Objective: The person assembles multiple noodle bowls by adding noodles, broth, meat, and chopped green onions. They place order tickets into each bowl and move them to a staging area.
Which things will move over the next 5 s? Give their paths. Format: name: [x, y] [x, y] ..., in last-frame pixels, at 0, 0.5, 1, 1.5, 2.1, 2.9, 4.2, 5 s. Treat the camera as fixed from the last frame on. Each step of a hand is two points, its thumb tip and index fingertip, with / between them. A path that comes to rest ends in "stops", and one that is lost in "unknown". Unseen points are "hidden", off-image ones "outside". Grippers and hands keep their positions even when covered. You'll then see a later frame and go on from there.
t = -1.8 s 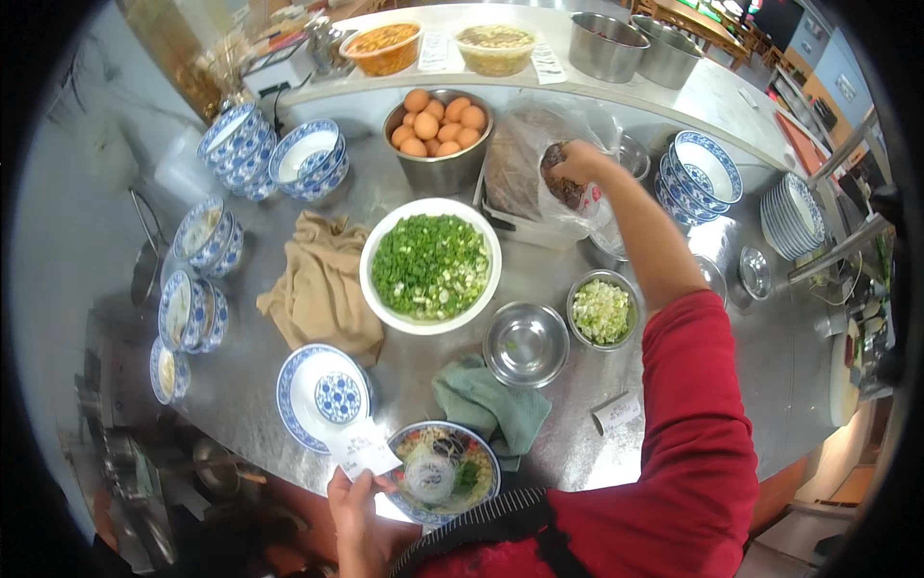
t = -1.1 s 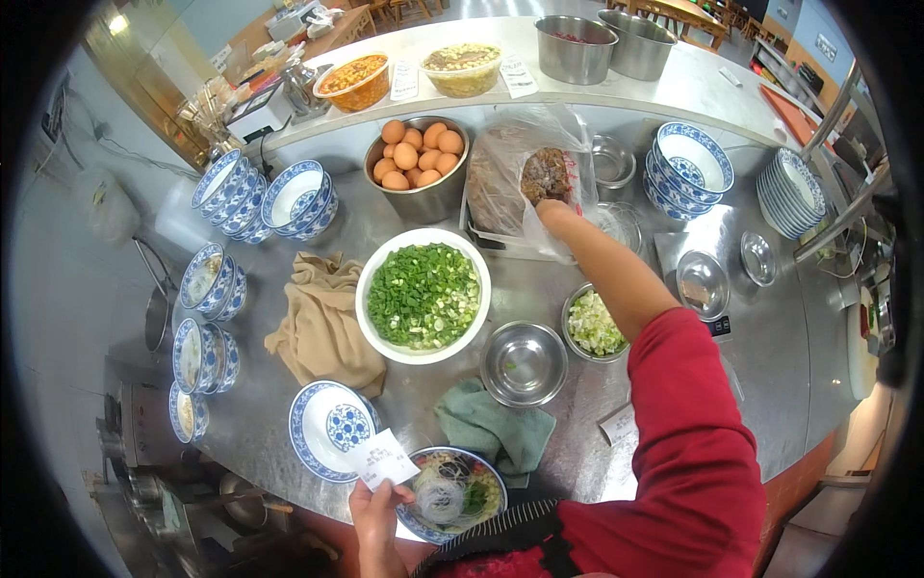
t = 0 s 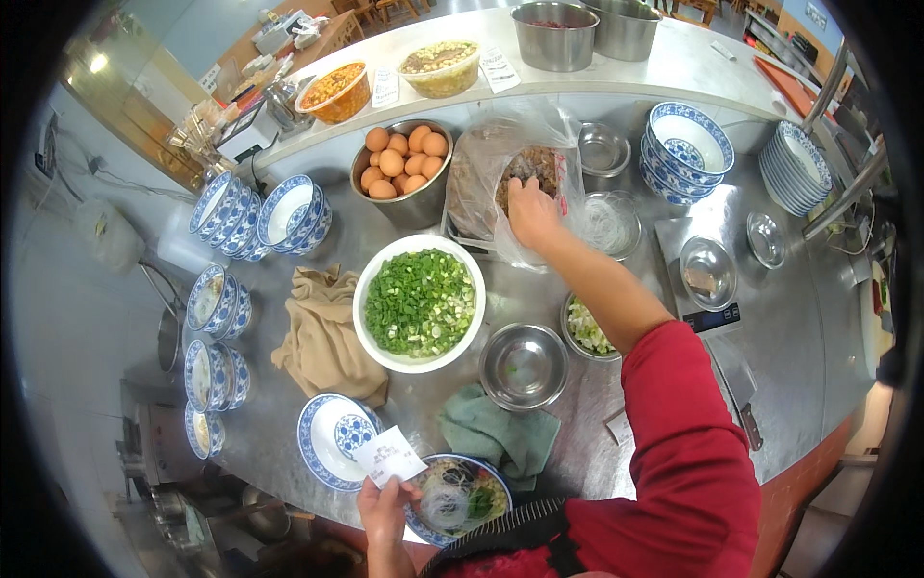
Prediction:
white paper order ticket: [388, 457] [384, 456] [381, 460] [384, 457] [368, 477] [371, 492] [373, 547] [371, 520]
handful of chopped brown meat: hidden hidden hidden hidden hidden [543, 201] [519, 378] [524, 375]
left hand: [391, 479]/[392, 469] [389, 477]/[390, 469] [386, 481]/[386, 473] [387, 479]/[388, 472] [373, 496]/[376, 489] [375, 514]/[377, 504] [379, 563]/[383, 558] [379, 542]/[380, 534]
right hand: [500, 214]/[520, 189] [497, 207]/[515, 193] [529, 208]/[535, 206] [516, 248]/[535, 230] [526, 254]/[533, 256] [521, 199]/[522, 198] [494, 422]/[499, 415] [526, 243]/[533, 235]

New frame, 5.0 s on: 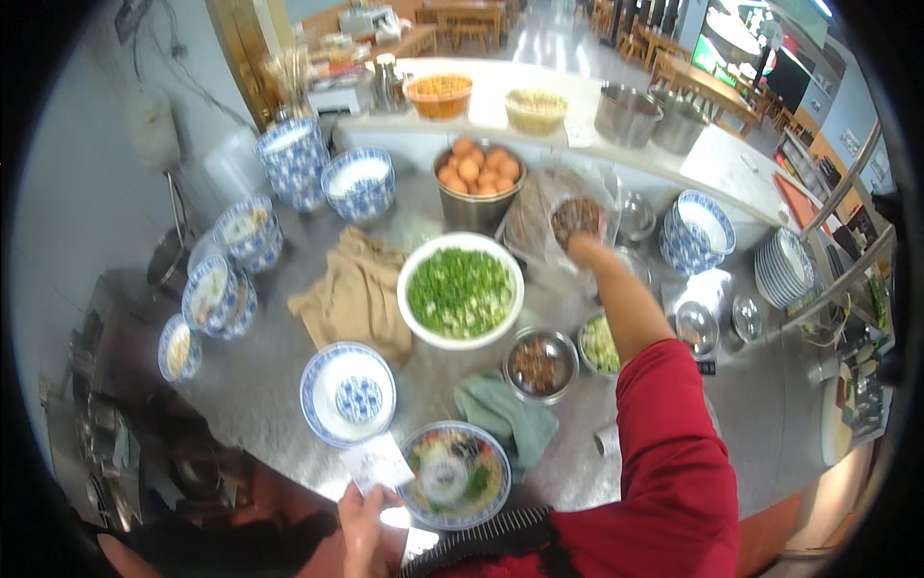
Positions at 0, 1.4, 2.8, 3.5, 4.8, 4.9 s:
white paper order ticket: [375, 464] [374, 494] [353, 521] [377, 486] [383, 483] [383, 500]
small steel bowl: [540, 364] [540, 364] [453, 480] stops
handful of chopped brown meat: [536, 364] [536, 364] [448, 483] [452, 476] stops
small piece of meat: hidden hidden hidden hidden [534, 358] [477, 441]
left hand: [378, 490]/[381, 482] [376, 514]/[378, 508] [361, 540]/[364, 535] [380, 506]/[379, 498] [389, 508]/[391, 500] [389, 518]/[388, 509]
right hand: [567, 254]/[572, 250] [550, 371]/[554, 366] [479, 487]/[494, 489] [586, 230]/[590, 231] [531, 388]/[514, 373] [492, 460]/[472, 442]

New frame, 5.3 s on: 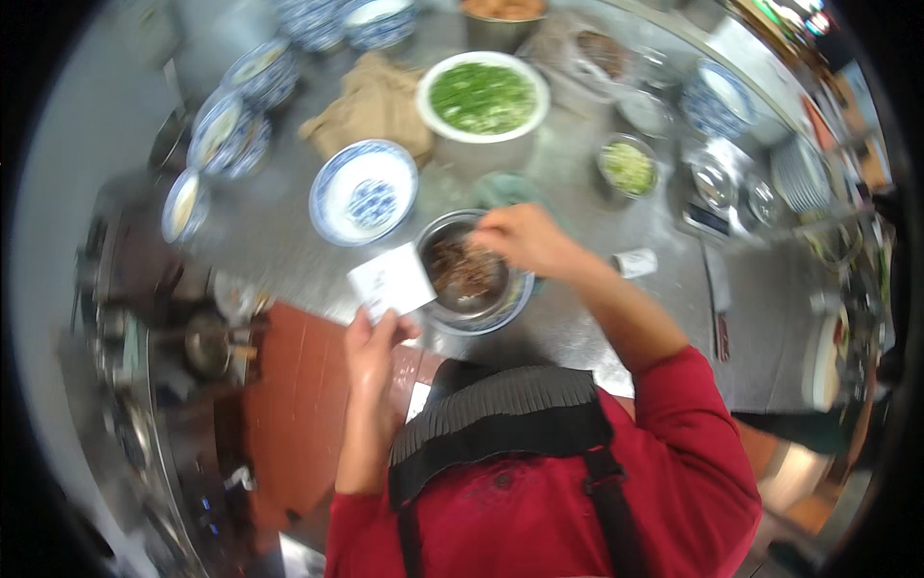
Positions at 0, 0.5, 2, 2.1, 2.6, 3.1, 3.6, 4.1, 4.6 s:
white paper order ticket: [391, 282] [457, 277] [481, 259] [474, 254] [465, 236] [457, 256] [446, 281] [428, 279] [413, 284]
handful of chopped green onions: hidden hidden hidden hidden hidden hidden [511, 95] [506, 101] [448, 271]
small piece of meat: [475, 240] [491, 229] [527, 73] [559, 80] [721, 143] hidden hidden hidden hidden
left hand: [391, 310]/[394, 303] [443, 304]/[443, 296] [455, 262]/[448, 269] [460, 258]/[452, 265] [450, 247]/[447, 253] [435, 278]/[432, 282] [422, 305]/[421, 313] [403, 306]/[404, 313] [392, 314]/[394, 320]
right hand: [477, 242]/[482, 240] [483, 231]/[493, 240] [525, 69]/[531, 73] [496, 92]/[501, 78] [479, 79]/[478, 80] [488, 107]/[485, 88] [496, 90]/[498, 88] [496, 96]/[492, 95] [489, 256]/[465, 247]

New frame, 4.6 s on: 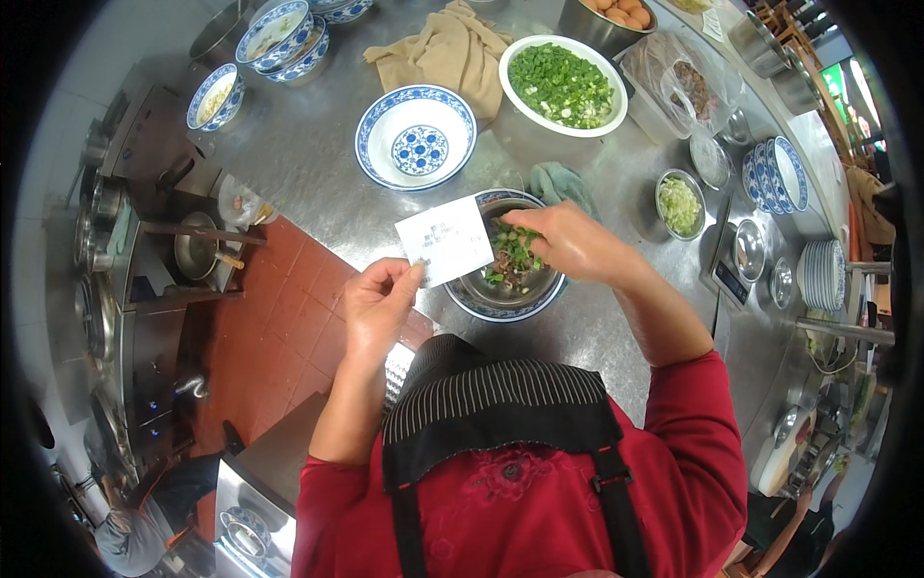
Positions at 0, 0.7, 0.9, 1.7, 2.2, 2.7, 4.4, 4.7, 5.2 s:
white paper order ticket: [445, 241] [458, 235] [458, 232] [502, 239] [503, 243] [499, 251] [306, 563] [281, 550] [278, 551]
small steel bowl: [507, 254] [507, 254] [507, 254] [507, 254] [507, 254] [509, 263] [306, 551] [280, 538] [277, 540]
blue-and-white bowl of noodles: [502, 257] [502, 257] [502, 257] [502, 257] [504, 257] [503, 266] [308, 551] [281, 539] [278, 542]
handful of chopped brown meat: [513, 264] [513, 264] [513, 264] [513, 264] [513, 264] [520, 283] [306, 545] [280, 533] [276, 535]
handful of chopped green onions: [517, 243] [528, 236] [528, 236] [528, 236] [528, 236] [497, 297] [296, 573] [272, 555] [270, 550]
left hand: [419, 268]/[418, 275] [436, 258]/[435, 268] [437, 253]/[435, 263] [480, 260]/[476, 265] [464, 301]/[437, 274] [470, 312]/[469, 290] [324, 558]/[320, 555] [299, 542]/[297, 539] [295, 543]/[296, 540]
right hand: [538, 238]/[515, 221] [538, 230]/[523, 222] [533, 227]/[516, 220] [567, 77]/[571, 72] [576, 81]/[575, 79] [595, 83]/[597, 72] [256, 545]/[261, 544] [251, 538]/[256, 539] [231, 515]/[228, 511]

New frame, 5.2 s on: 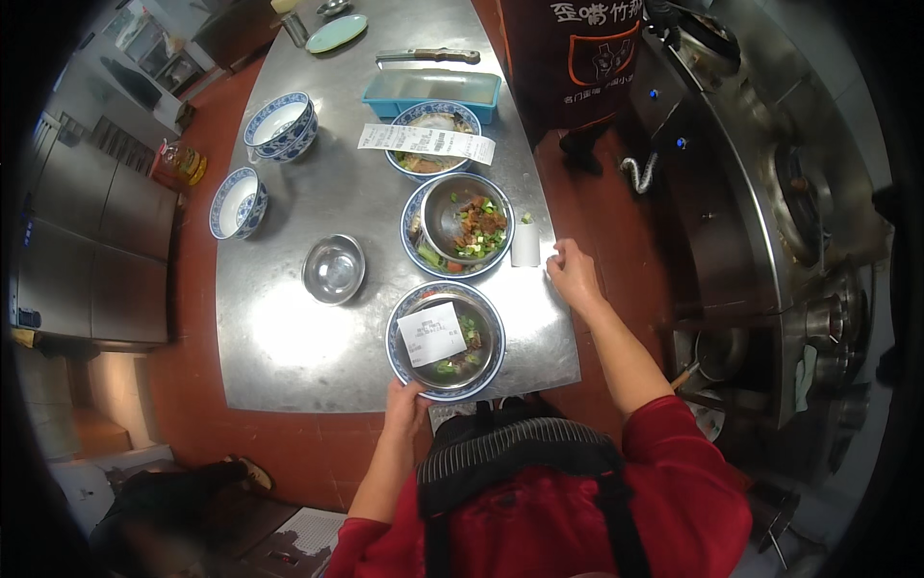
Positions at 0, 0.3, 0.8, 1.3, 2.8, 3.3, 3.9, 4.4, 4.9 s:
white paper order ticket: [525, 244] [533, 246] [461, 212] [461, 212] hidden hidden hidden hidden hidden
left hand: [425, 382]/[426, 364] [425, 387]/[425, 369] [405, 299]/[380, 269] [423, 243]/[400, 217] outside outside outside outside outside
right hand: [546, 262]/[555, 249] [547, 248]/[553, 239] [517, 226]/[517, 204] [546, 202]/[543, 194] outside outside outside outside outside

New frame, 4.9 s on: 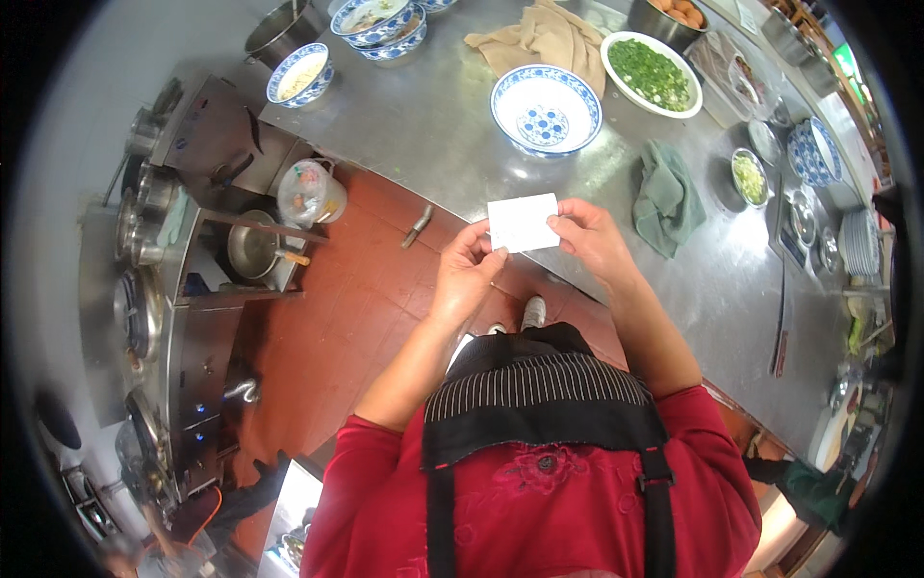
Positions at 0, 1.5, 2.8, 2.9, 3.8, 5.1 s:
curled white order ticket: [523, 223] [528, 153] [511, 247] [509, 266] [325, 280] hidden
empty blue-and-white bowl: [546, 111] [546, 111] [542, 103] [533, 96] [533, 86] hidden
left hand: [505, 251]/[501, 222] [514, 179]/[505, 156] [496, 256]/[502, 247] [494, 274]/[501, 264] [326, 285]/[328, 278] unknown
right hand: [551, 221]/[546, 218] [550, 150]/[544, 151] [573, 106]/[562, 109] [562, 97]/[553, 102] [484, 243]/[490, 239] [487, 103]/[496, 95]

